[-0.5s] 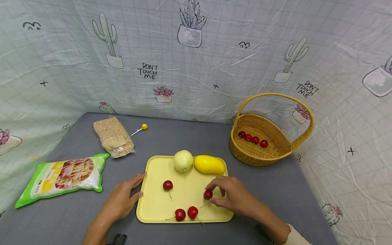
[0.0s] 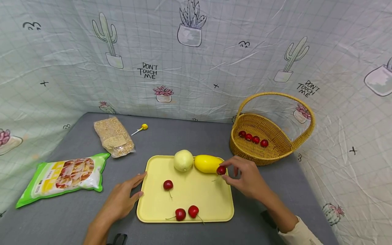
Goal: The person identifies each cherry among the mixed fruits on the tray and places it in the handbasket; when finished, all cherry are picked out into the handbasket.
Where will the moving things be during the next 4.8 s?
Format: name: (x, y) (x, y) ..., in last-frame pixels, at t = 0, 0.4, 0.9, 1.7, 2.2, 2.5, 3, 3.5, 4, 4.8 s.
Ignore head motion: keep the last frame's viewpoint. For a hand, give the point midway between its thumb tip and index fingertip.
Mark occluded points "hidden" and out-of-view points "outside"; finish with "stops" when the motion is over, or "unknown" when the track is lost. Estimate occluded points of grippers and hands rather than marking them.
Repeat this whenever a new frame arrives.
dark red cherry: (221, 170) (231, 158) (240, 149) (251, 139) (249, 139) (249, 140) (248, 140) (251, 144) stops
right hand: (220, 173) (230, 161) (239, 151) (250, 140) (249, 141) (249, 141) (249, 141) (249, 138) (239, 137) (210, 168)

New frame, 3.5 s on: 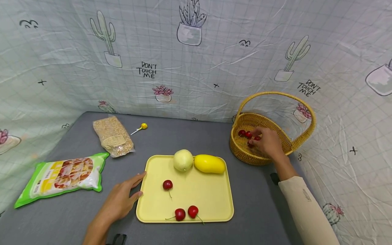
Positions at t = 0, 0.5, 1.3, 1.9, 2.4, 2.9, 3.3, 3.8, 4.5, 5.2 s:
bright red cherry: (193, 211) (193, 211) (193, 211) (193, 211) (193, 211) (193, 209) (195, 205) (193, 212) (199, 192) (220, 161)
right hand: (249, 138) (239, 137) (210, 169) (196, 200) (189, 213) (191, 212) (193, 208) (191, 215) (197, 194) (219, 162)

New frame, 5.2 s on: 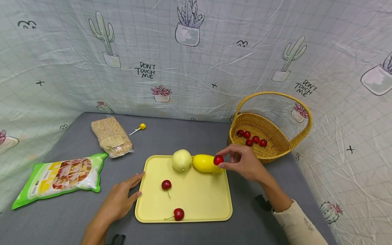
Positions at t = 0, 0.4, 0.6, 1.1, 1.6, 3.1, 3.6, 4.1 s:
bright red cherry: (219, 160) (230, 146) (235, 141) (243, 134) (245, 134) (243, 137) stops
right hand: (218, 162) (231, 147) (236, 142) (244, 134) (244, 134) (245, 129) (237, 128) (221, 141)

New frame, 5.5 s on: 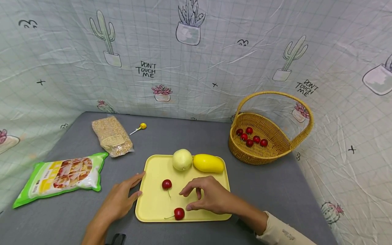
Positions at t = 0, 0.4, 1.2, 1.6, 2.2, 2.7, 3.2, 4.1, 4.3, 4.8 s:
red cherry: (179, 214) (179, 214) (179, 210) (185, 195) (200, 170) (217, 151) (233, 139) (254, 129) (257, 127) (259, 127)
right hand: (182, 204) (178, 215) (176, 215) (183, 199) (196, 172) (213, 153) (231, 140) (251, 127) (254, 126) (258, 126)

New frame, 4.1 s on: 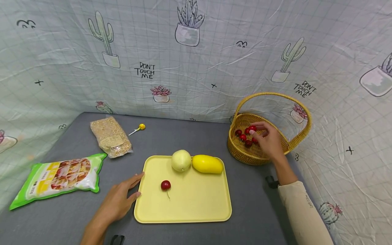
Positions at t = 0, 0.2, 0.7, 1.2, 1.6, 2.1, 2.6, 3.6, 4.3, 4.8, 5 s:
right hand: (250, 128) (253, 126) (257, 126) (258, 129) (256, 132) (256, 134) (260, 124) (227, 130) (195, 157) (176, 177) (170, 181)

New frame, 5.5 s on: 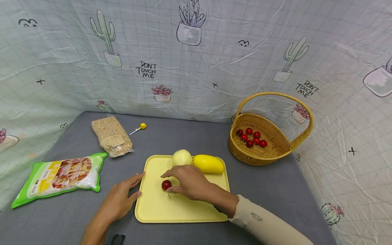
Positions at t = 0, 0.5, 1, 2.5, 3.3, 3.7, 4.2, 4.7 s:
dark red cherry: (167, 185) (166, 185) (166, 187) (196, 149) (235, 136) (245, 134) (246, 136) hidden
right hand: (163, 186) (162, 189) (163, 190) (193, 152) (232, 136) (244, 134) (244, 136) unknown

